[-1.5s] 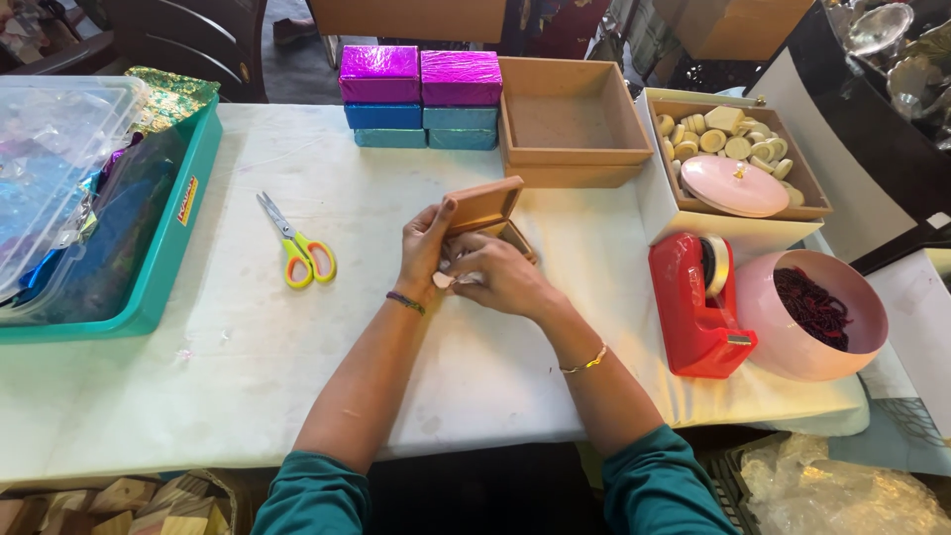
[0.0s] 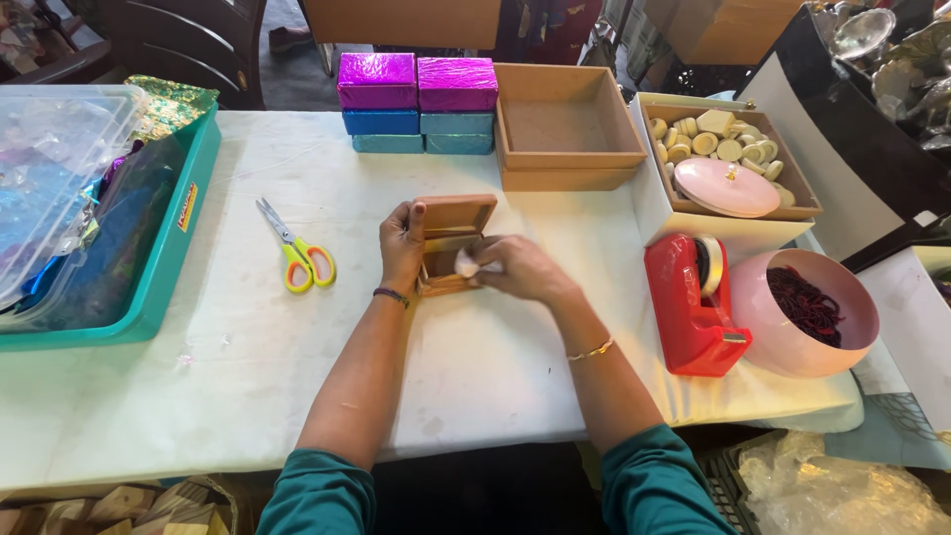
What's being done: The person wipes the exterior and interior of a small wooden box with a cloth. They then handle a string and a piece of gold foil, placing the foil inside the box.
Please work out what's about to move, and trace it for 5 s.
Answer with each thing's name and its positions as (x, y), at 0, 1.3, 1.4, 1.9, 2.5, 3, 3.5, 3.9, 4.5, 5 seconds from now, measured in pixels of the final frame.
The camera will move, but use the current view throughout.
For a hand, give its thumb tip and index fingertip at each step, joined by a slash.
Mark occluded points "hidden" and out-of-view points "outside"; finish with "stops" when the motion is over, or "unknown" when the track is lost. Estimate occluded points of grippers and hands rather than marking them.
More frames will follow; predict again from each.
small hinged wooden box: (452, 242) (451, 237) (449, 236) (459, 241) (468, 245) (456, 242) (457, 235) (451, 245) (455, 246) (479, 258)
pale pink cloth: (468, 265) (435, 271) (435, 270) (478, 229) (484, 230) (484, 230) (440, 266) (461, 266) (472, 223) (467, 234)
left hand: (421, 202)/(426, 222) (422, 204)/(419, 226) (420, 204)/(420, 225) (439, 206)/(430, 218) (447, 209)/(435, 224) (431, 204)/(424, 223) (422, 209)/(421, 228) (423, 209)/(423, 228) (419, 203)/(436, 216) (452, 214)/(465, 227)
right hand: (476, 282)/(471, 269) (443, 286)/(446, 273) (443, 284)/(446, 272) (475, 230)/(480, 224) (482, 236)/(490, 232) (484, 241)/(492, 239) (446, 280)/(452, 271) (475, 283)/(468, 273) (483, 245)/(480, 228) (469, 248)/(474, 238)

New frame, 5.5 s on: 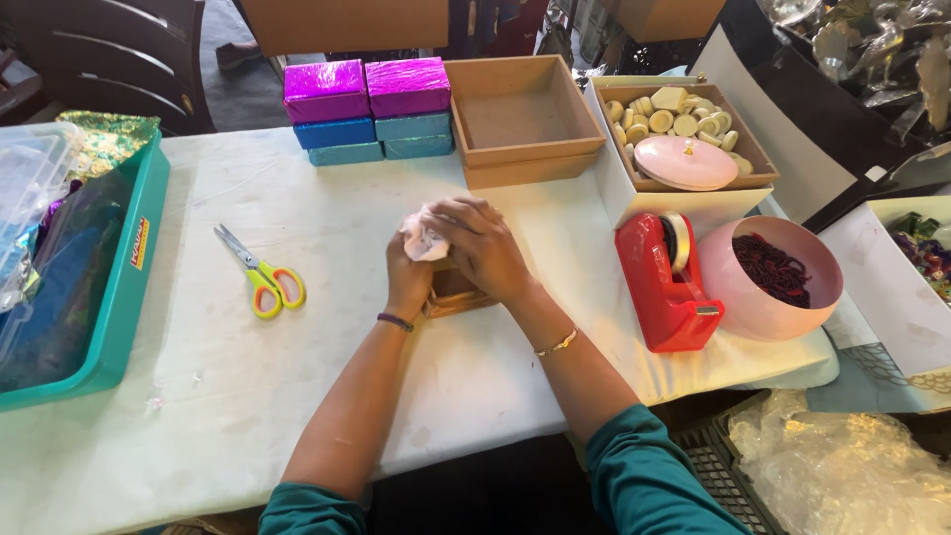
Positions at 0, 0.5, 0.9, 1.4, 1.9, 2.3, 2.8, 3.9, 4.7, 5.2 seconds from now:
small hinged wooden box: (453, 275) (455, 267) (452, 263) (449, 263) (452, 270) (443, 261) (452, 261) (452, 266) (437, 232) (433, 226)
pale pink cloth: (425, 238) (434, 221) (454, 210) (462, 204) (446, 213) (486, 186) (482, 184) (738, 235) (823, 270) (661, 178)
left hand: (424, 223)/(431, 222) (429, 221)/(434, 219) (429, 219)/(430, 224) (427, 218)/(429, 219) (430, 220)/(439, 220) (401, 214)/(418, 219) (411, 217)/(425, 218) (433, 258)/(421, 240) (408, 219)/(383, 196) (396, 204)/(382, 192)
right hand: (455, 235)/(437, 213) (466, 233)/(441, 202) (466, 230)/(456, 198) (471, 228)/(462, 192) (456, 231)/(453, 202) (494, 191)/(482, 206) (489, 198)/(482, 210) (744, 220)/(748, 196) (842, 240)/(841, 234) (683, 151)/(684, 147)

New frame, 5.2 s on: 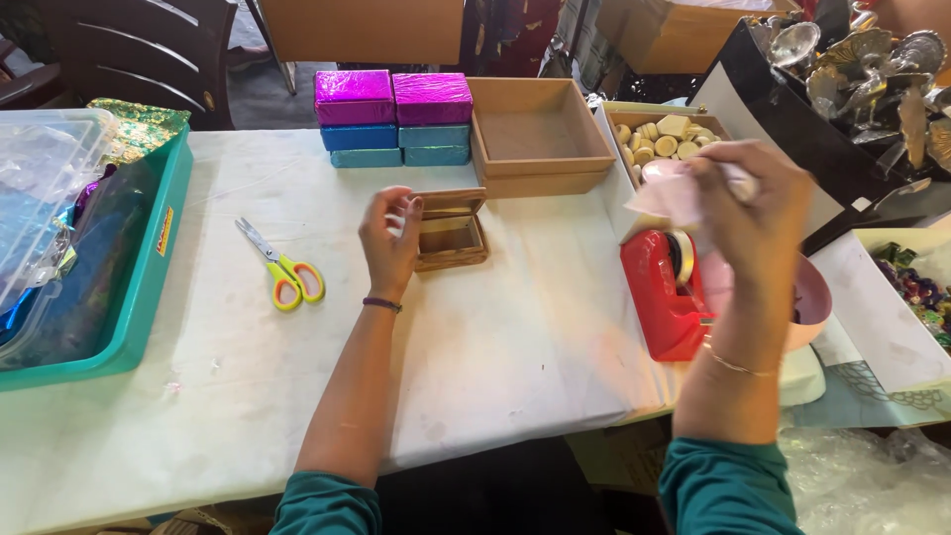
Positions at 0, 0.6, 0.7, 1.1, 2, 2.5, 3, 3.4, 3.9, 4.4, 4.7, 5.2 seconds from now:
pale pink cloth: (676, 190) (597, 249) (591, 245) (557, 225) (492, 253) (489, 258) (489, 244) (484, 268) (447, 277) (519, 231) (455, 279) (515, 223)
dark red and black string: hidden (535, 251) (527, 263) (510, 267) (497, 259) (512, 258) (501, 255) (527, 256) (515, 254) (492, 265) (516, 259) (497, 268)
left hand: (418, 203)/(405, 191) (475, 290)/(476, 289) (466, 289)/(461, 293) (428, 280)/(427, 276) (448, 386)/(436, 388) outside outside (444, 351)/(445, 347) (427, 303)/(428, 298) (407, 292)/(407, 286) (419, 299)/(419, 292) (412, 295)/(409, 289)
right hand: (697, 166)/(698, 163) (591, 226)/(597, 226) (594, 229)/(604, 227) (550, 222)/(562, 210) (498, 275)/(493, 265) (491, 278)/(489, 265) (502, 264)/(494, 251) (480, 276)/(475, 255) (464, 300)/(450, 284) (536, 251)/(523, 243) (468, 296)/(453, 283) (520, 257)/(514, 244)

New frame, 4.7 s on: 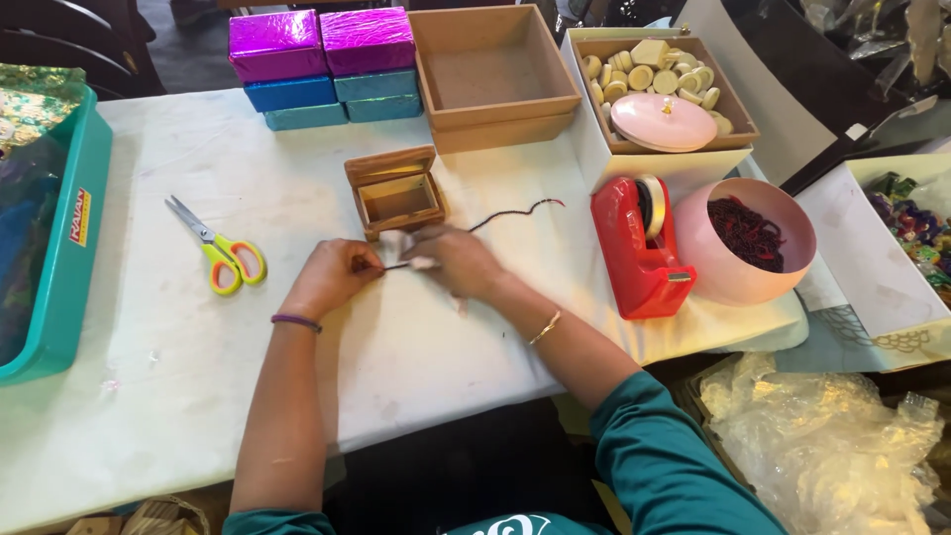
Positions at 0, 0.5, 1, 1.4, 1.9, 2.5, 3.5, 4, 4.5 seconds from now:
pale pink cloth: (412, 253) (470, 191) (514, 218) (391, 248) (510, 168) (543, 151) (561, 169) stops
dark red and black string: (475, 227) (458, 238) (431, 243) (475, 233) (450, 242) (467, 239) (456, 238) (453, 237) (491, 255)
left hand: (376, 276)/(376, 269) (368, 273)/(365, 267) (338, 273)/(335, 267) (379, 267)/(376, 261) (368, 267)/(366, 263) (370, 265)/(366, 261) (357, 265)/(357, 258) (375, 231)/(372, 228) (493, 209)/(500, 210)
right hand: (424, 271)/(407, 258) (480, 224)/(472, 211) (500, 226)/(499, 214) (420, 274)/(400, 256) (535, 148)/(543, 123) (555, 167)/(552, 149) (536, 201)/(525, 195) (522, 188)/(522, 181) (505, 215)/(507, 202)

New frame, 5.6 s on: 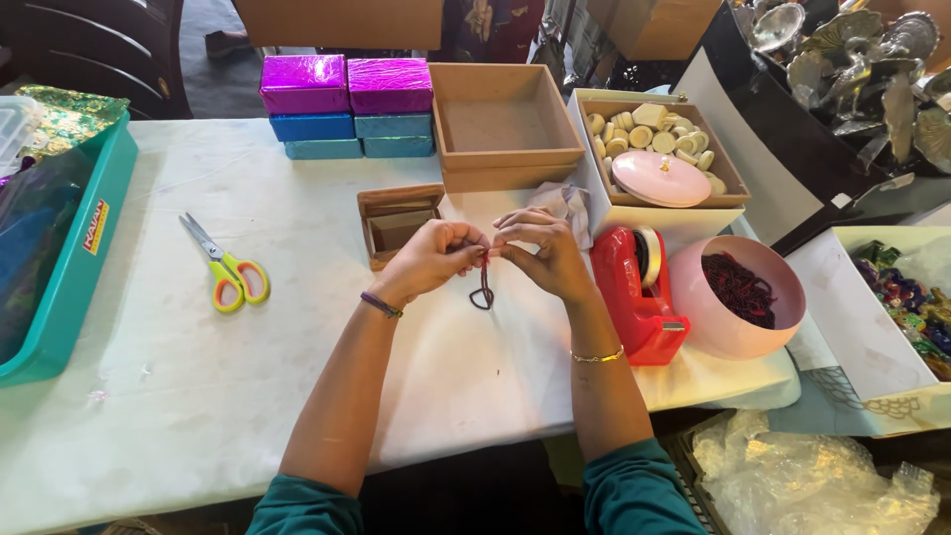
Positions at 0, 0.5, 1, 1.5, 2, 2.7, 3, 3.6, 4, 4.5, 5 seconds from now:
dark red and black string: (483, 288) (474, 282) (480, 276) (480, 276) (469, 282) (461, 283) (463, 280) (473, 279) (477, 280) (469, 273) (471, 271)
left hand: (481, 248)/(488, 251) (468, 232)/(480, 225) (479, 236)/(480, 240) (479, 238)/(483, 221) (472, 230)/(476, 243) (484, 253)/(487, 262) (474, 254)/(479, 259) (480, 243)/(478, 241) (481, 234)/(489, 213) (478, 227)/(480, 227) (476, 225)/(475, 227)
right hand: (493, 254)/(500, 244) (484, 254)/(488, 249) (493, 245)/(496, 238) (496, 242)/(498, 234) (488, 257)/(485, 249) (493, 250)/(490, 241) (490, 250)/(487, 244) (487, 245)/(487, 242) (495, 228)/(500, 227) stops

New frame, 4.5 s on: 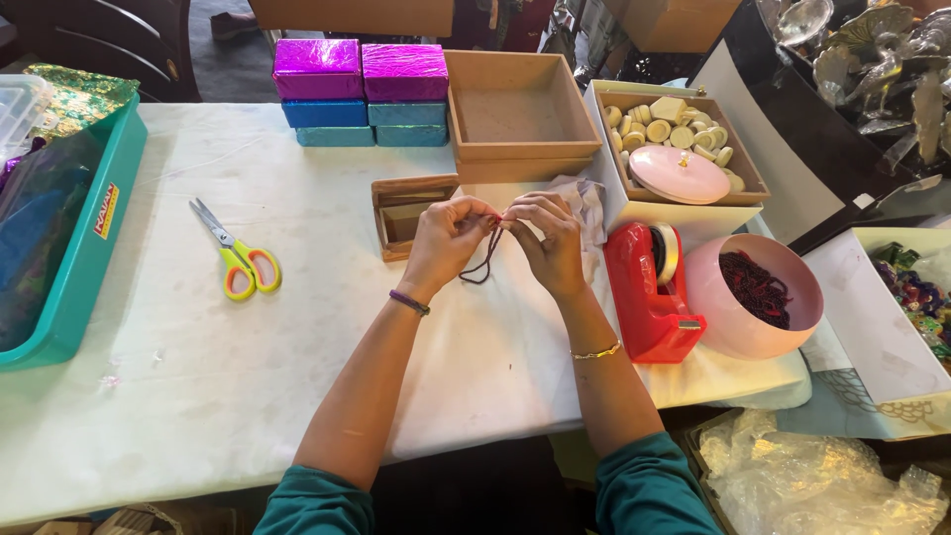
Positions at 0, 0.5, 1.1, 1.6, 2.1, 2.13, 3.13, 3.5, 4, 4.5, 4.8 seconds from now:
left hand: (490, 218)/(493, 218) (488, 216)/(487, 219) (485, 212)/(482, 225) (476, 212)/(478, 228) (486, 220)/(491, 229) (486, 221)/(491, 229) (488, 221)/(494, 225) (493, 225)/(501, 230) (494, 238)/(487, 234) (487, 227)/(489, 234) (485, 218)/(487, 225)

